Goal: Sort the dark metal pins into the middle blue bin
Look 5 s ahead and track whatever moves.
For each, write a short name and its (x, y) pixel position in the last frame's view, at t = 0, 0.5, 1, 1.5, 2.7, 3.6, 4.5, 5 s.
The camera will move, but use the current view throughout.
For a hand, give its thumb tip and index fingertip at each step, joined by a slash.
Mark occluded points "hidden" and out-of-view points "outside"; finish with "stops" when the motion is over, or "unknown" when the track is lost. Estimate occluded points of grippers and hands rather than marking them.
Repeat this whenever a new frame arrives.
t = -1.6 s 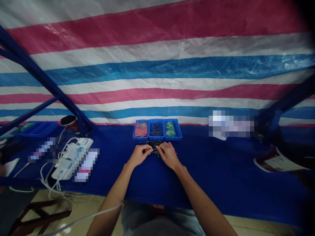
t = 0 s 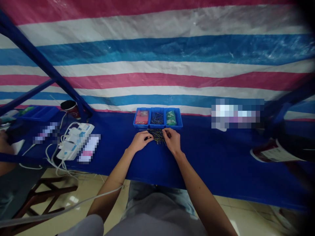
right hand: (163, 130)/(163, 131) (153, 138)/(152, 136) (153, 138)/(152, 137) (155, 136)/(154, 137) (155, 136)/(153, 136) (156, 137)/(153, 137) (156, 136)/(154, 139) (156, 136)/(155, 139)

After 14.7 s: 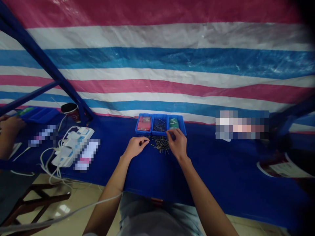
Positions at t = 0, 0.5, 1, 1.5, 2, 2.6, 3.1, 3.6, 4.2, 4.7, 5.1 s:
left hand: (148, 142)/(149, 142) (152, 146)/(152, 145) (150, 142)/(150, 142) (153, 143)/(154, 143) (156, 146)/(156, 143) (155, 144)/(155, 143) (156, 145)/(155, 145) stops
right hand: (168, 132)/(167, 133) (164, 140)/(161, 138) (161, 143)/(159, 141) (159, 145)/(158, 145) (159, 145)/(158, 146) (159, 145)/(157, 143) (158, 146)/(155, 145) stops

